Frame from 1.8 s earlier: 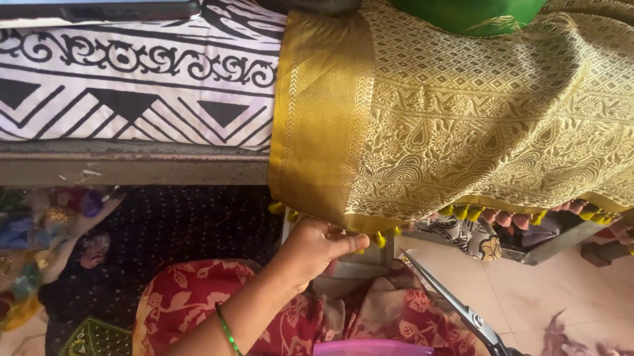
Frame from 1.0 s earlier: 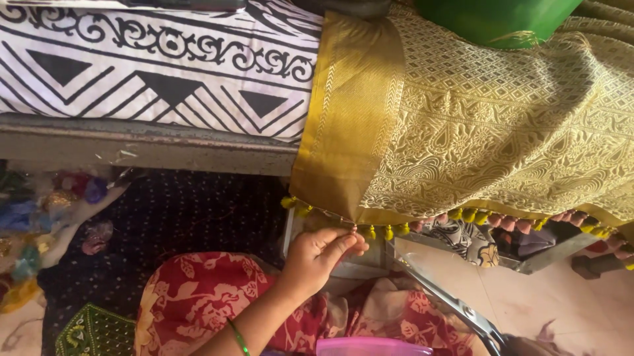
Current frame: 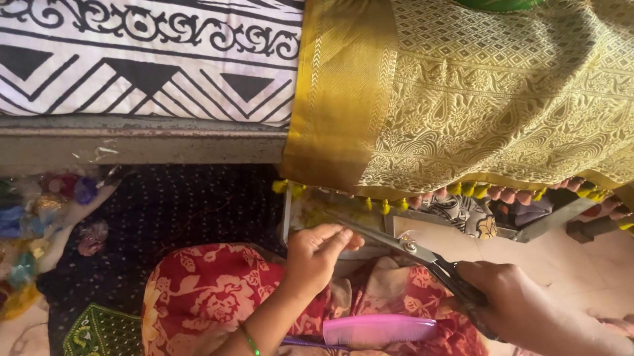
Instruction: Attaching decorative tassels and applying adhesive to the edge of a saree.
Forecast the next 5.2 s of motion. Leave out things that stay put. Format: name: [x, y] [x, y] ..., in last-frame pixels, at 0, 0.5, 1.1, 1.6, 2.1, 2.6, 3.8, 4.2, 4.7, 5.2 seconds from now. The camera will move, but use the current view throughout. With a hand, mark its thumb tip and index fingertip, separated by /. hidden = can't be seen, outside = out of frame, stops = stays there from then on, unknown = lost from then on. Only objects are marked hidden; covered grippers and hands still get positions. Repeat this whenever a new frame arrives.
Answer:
gold brocade saree: [461, 99] [461, 99] [461, 99] [461, 99] [461, 99] [457, 100] [444, 105] [445, 103] [446, 102] [452, 101]
pink thread bundle: [347, 240] [280, 308] [351, 247] [391, 276] [495, 307] [452, 312] hidden hidden hidden hidden
left hand: [345, 233]/[354, 237] [256, 316]/[269, 324] [335, 252]/[327, 217] [383, 275]/[379, 256] [346, 273]/[341, 250] [343, 212]/[348, 210] [350, 255]/[352, 242] [346, 254]/[351, 246] [350, 255]/[358, 254] [353, 258]/[344, 228]
right hand: [458, 307]/[463, 293] [412, 343]/[403, 328] [390, 245]/[392, 243] [420, 280]/[416, 269] [571, 261]/[539, 268] [469, 266]/[465, 262] [388, 247]/[371, 232] [388, 247]/[371, 230] [387, 245]/[373, 229] [383, 248]/[373, 234]

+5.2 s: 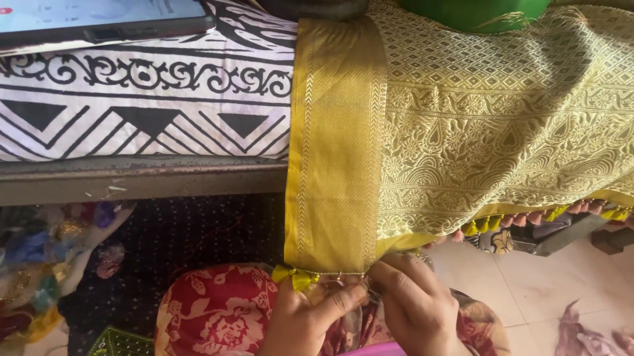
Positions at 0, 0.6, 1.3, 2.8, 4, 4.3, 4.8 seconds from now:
left hand: [355, 289]/[346, 255] [356, 291]/[353, 272] [357, 293]/[350, 264] [375, 267]/[408, 269] [369, 260]/[384, 284] [367, 257]/[385, 266] [364, 265]/[370, 285]
right hand: [387, 276]/[375, 263] [391, 276]/[378, 261] [388, 277]/[379, 264] [411, 270]/[404, 261] [394, 258]/[400, 251] [396, 253]/[411, 254] [410, 257]/[414, 254]

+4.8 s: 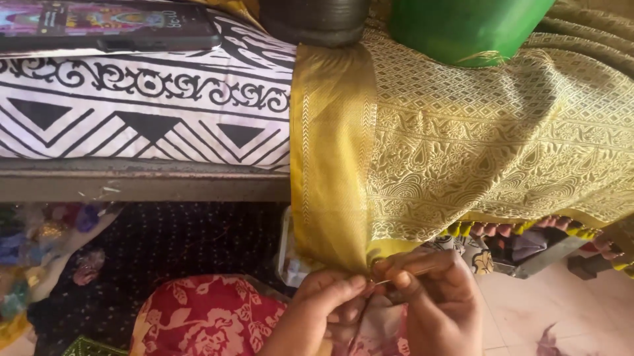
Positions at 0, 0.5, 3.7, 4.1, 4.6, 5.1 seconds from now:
gold brocade saree: [442, 148] [439, 149] [443, 148] [429, 147] [421, 153] [436, 147]
pink comb: outside outside outside outside outside [386, 336]
pink thread bundle: [361, 316] [362, 298] [342, 297] [342, 276] [354, 318] [322, 284]
thin metal needle: [383, 282] [385, 285] hidden hidden outside hidden
left hand: [359, 280]/[364, 299] [363, 302]/[369, 299] [343, 290]/[353, 293] [303, 290]/[294, 274] [343, 268]/[356, 275] [335, 250]/[346, 262]

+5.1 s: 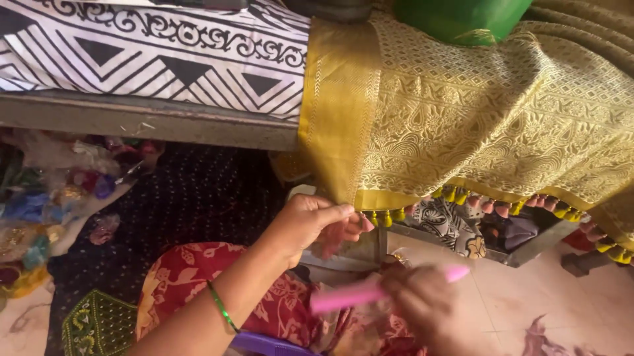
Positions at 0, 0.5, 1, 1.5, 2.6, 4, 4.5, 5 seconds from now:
pink comb: [386, 289] [407, 235] [395, 267] hidden [332, 327] [332, 327] hidden hidden
pink thread bundle: [334, 237] [329, 242] [332, 238] [337, 238] [350, 224] [279, 248] [304, 238] [339, 241]
left hand: [348, 208]/[357, 220] [349, 220]/[353, 233] [343, 216]/[349, 230] [337, 239]/[345, 250] [364, 213]/[366, 220] [340, 232]/[328, 228] [337, 198]/[327, 219] [335, 244]/[346, 236]
right hand: [394, 296]/[386, 281] [403, 254]/[391, 237] [390, 301]/[375, 273] [347, 262]/[341, 270] unknown

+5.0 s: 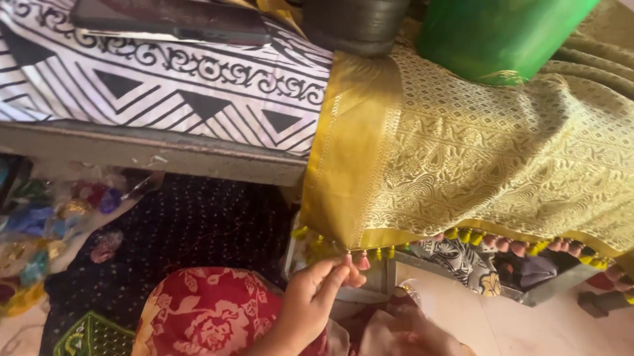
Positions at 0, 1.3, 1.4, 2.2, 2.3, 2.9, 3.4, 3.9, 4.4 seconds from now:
pink thread bundle: [349, 267] [336, 277] [329, 285] [342, 284] [342, 284] [339, 276] [350, 298] [349, 281] [338, 290]
thin gold thread: hidden hidden [525, 89] hidden hidden hidden [357, 275] [406, 283] hidden
left hand: [344, 270]/[355, 262] [347, 263]/[353, 263] [345, 263]/[353, 263] [349, 263]/[359, 267] [352, 264]/[362, 269] [340, 253]/[350, 258] [356, 263]/[364, 260] [351, 260]/[360, 259] [355, 265]/[362, 263]

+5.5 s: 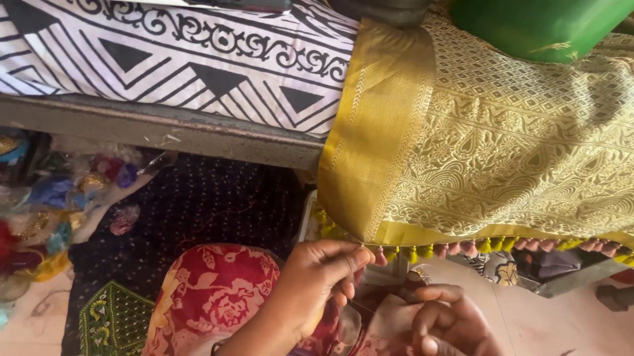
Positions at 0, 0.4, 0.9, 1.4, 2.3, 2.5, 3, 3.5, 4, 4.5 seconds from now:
gold brocade saree: [483, 148] [496, 146] [488, 157] [498, 159] [476, 155] [475, 151] [476, 144] [475, 142] [498, 155] [499, 149]
pink thread bundle: [335, 309] [337, 304] [359, 265] [361, 265] [364, 265] [360, 261] [351, 260] [344, 258] [347, 260] [350, 262]
thin gold thread: [396, 284] [387, 286] [380, 261] [377, 259] [374, 255] [371, 251] [379, 273] [356, 261] [357, 256] [358, 252]
left hand: [365, 258]/[374, 260] [366, 258]/[373, 260] [358, 263]/[367, 263] [352, 264]/[359, 241] [357, 265]/[362, 257] [357, 261]/[360, 257] [351, 255]/[354, 251] [346, 255]/[349, 251] [337, 256]/[337, 253] [348, 264]/[353, 258]
right hand: [421, 339]/[420, 295] [416, 316]/[412, 296] [383, 255]/[371, 243] [372, 235]/[359, 221] [384, 273]/[392, 252] [376, 264]/[387, 242] [395, 282]/[403, 264] [377, 282]/[368, 268] [356, 243]/[341, 227] [379, 270]/[372, 235]

